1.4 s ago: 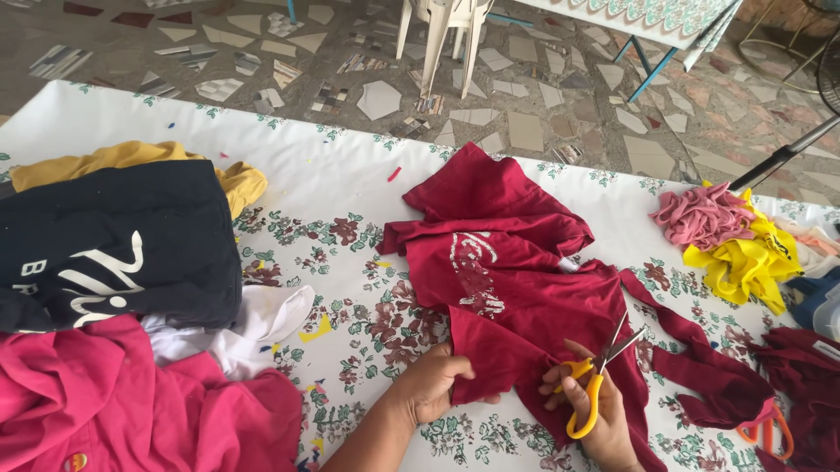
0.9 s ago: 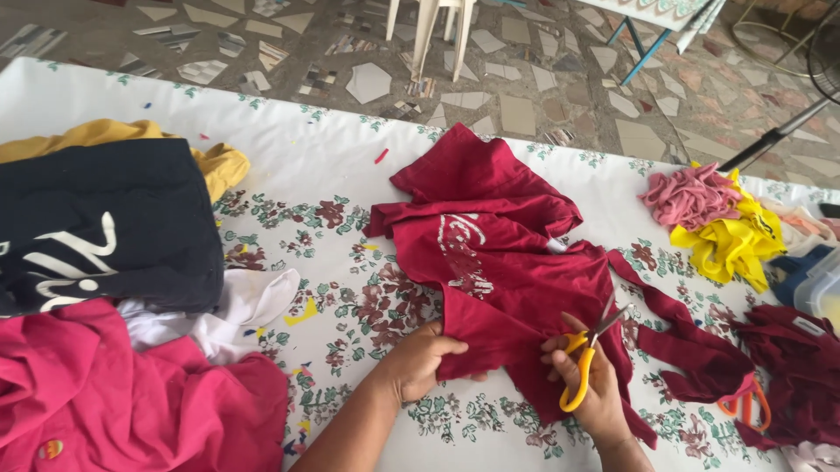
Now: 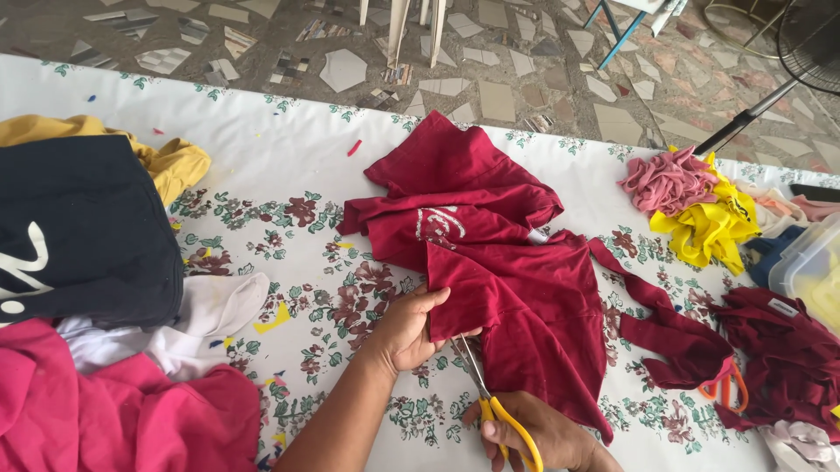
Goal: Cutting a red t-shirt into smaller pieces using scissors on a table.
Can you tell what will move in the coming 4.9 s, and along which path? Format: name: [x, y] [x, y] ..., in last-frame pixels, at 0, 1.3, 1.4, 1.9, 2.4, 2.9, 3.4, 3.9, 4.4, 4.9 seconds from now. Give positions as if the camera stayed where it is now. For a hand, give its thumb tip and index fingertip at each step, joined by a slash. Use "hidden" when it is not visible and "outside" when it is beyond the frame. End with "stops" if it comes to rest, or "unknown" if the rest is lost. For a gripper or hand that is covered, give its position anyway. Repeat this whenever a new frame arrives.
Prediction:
yellow-handled scissors: [490, 403] [476, 382] [474, 384] [471, 380] [472, 375] [473, 370] [475, 381] [471, 377] [471, 375] [471, 385]
left hand: [446, 291]/[460, 287] [449, 335]/[461, 280] [455, 332]/[458, 286] [456, 337]/[462, 292] [457, 340]/[461, 288] [457, 342]/[462, 285] [459, 335]/[455, 301] [459, 342]/[458, 297] [460, 347]/[456, 285] [453, 339]/[444, 269]
right hand: [480, 420]/[467, 429] [455, 401]/[462, 412] [452, 403]/[460, 416] [447, 397]/[461, 412] [448, 391]/[462, 408] [452, 386]/[464, 407] [453, 398]/[460, 414] [449, 391]/[460, 413] [446, 390]/[458, 408] [451, 403]/[462, 425]

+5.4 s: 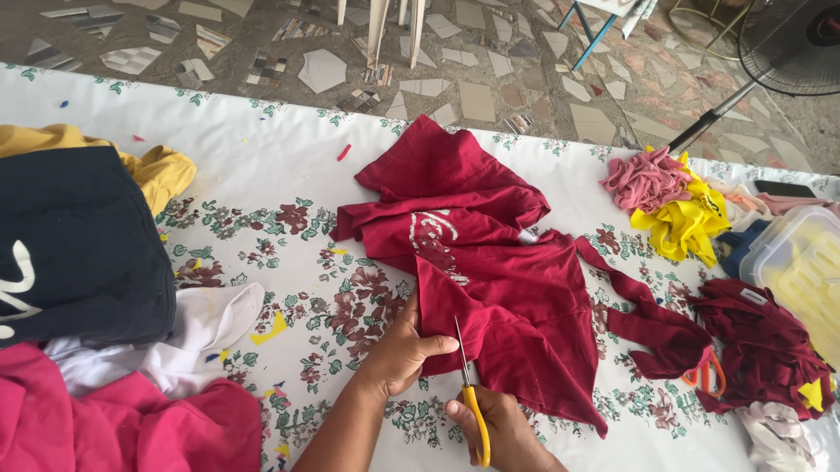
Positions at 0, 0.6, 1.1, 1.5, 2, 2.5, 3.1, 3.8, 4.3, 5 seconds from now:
yellow-handled scissors: [469, 389] [469, 388] [471, 389] [472, 387] [473, 383] [475, 377] [473, 380] [471, 381] [472, 375] [469, 370]
right hand: [449, 407]/[456, 424] [451, 404]/[459, 423] [451, 408]/[457, 421] [453, 406]/[459, 421] [453, 397]/[466, 419] [453, 390]/[467, 413] [453, 397]/[462, 416] [454, 400]/[461, 417] [450, 391]/[457, 408] [443, 390]/[456, 398]

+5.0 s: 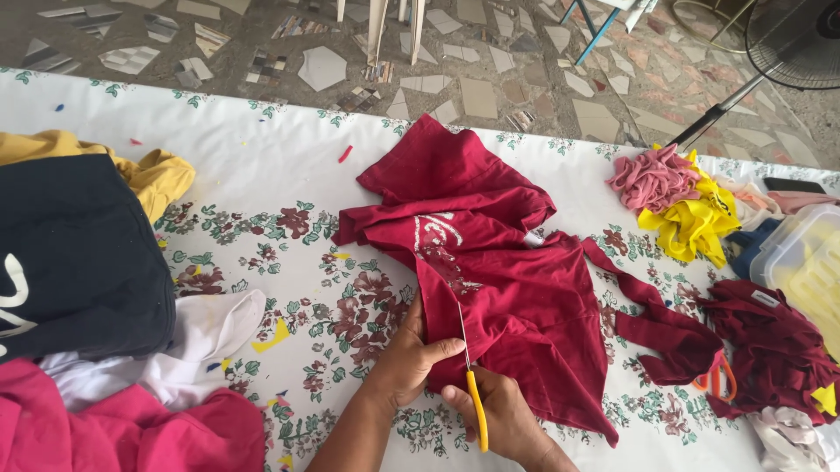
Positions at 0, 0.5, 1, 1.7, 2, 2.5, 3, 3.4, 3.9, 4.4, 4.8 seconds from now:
left hand: [459, 352]/[440, 278] [456, 350]/[439, 281] [458, 357]/[465, 327] [443, 350]/[450, 318] [443, 346]/[449, 317] [449, 364]/[454, 318] [452, 371]/[460, 327] [443, 356]/[444, 325] [442, 355]/[446, 321] [442, 360]/[447, 320] [440, 343]/[440, 309]
right hand: [445, 395]/[458, 403] [448, 390]/[461, 405] [447, 400]/[459, 410] [449, 414]/[460, 425] [447, 414]/[462, 424] [446, 403]/[460, 417] [450, 401]/[463, 418] [447, 411]/[467, 424] [447, 406]/[467, 423] [445, 403]/[468, 417] [446, 399]/[469, 417]

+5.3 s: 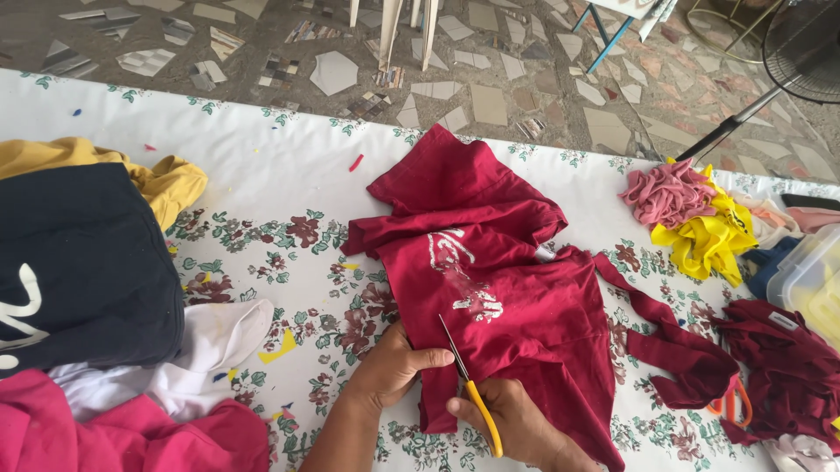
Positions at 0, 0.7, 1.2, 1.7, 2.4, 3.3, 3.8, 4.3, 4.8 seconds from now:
left hand: [446, 362]/[449, 325] [444, 354]/[444, 324] [445, 359]/[445, 316] [439, 342]/[435, 306] [446, 361]/[446, 316] [444, 352]/[440, 297] [446, 358]/[441, 299] [444, 346]/[437, 302] [444, 347]/[436, 302]
right hand: [453, 409]/[469, 427] [451, 413]/[481, 436] [450, 408]/[476, 432] [457, 420]/[474, 433] [452, 406]/[467, 422] [456, 414]/[473, 430] [450, 401]/[463, 415] stops

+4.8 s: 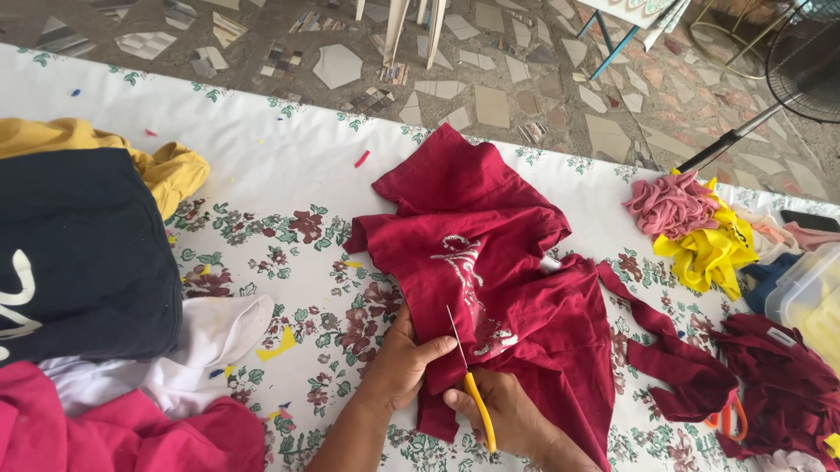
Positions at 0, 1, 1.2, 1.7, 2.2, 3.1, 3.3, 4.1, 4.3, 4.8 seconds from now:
left hand: [449, 346]/[442, 300] [450, 346]/[441, 301] [451, 345]/[442, 299] [442, 342]/[431, 289] [443, 346]/[432, 287] [441, 347]/[438, 304] [443, 347]/[439, 308] [449, 354]/[443, 309] [450, 341]/[443, 310] [444, 344]/[437, 305]
right hand: [448, 398]/[462, 412] [446, 397]/[466, 419] [451, 401]/[469, 420] [452, 411]/[470, 425] [452, 406]/[471, 427] [448, 402]/[473, 424] [452, 400]/[479, 427] [453, 392]/[481, 416] [461, 400]/[489, 422] [459, 399]/[484, 424]

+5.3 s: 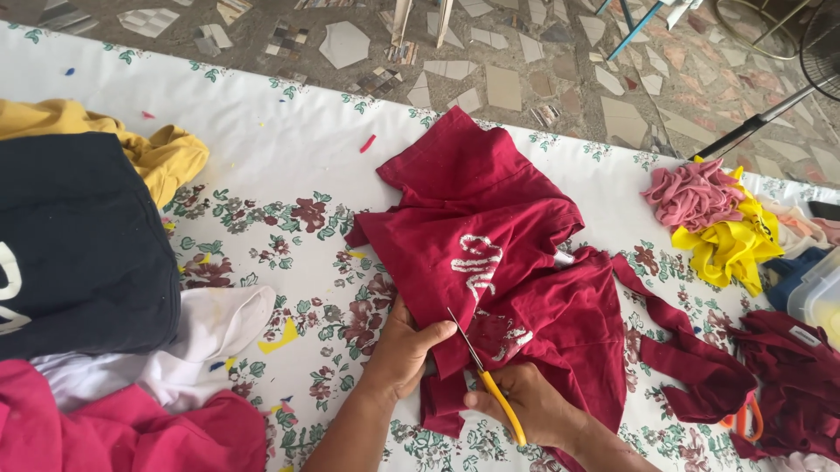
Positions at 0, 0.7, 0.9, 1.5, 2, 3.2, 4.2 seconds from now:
yellow-handled scissors: [486, 375] [486, 369] [488, 370] [483, 362] [488, 368] [481, 358] [480, 359]
left hand: [451, 330]/[442, 288] [455, 341]/[449, 293] [454, 336]/[444, 283] [460, 345]/[451, 298] [455, 334]/[436, 278] [456, 334]/[438, 280] [455, 341]/[438, 289]
right hand: [467, 401]/[499, 422] [472, 396]/[484, 415] [469, 394]/[498, 414] [465, 389]/[477, 406] [469, 398]/[493, 412] [463, 384]/[487, 399] [462, 389]/[494, 401]

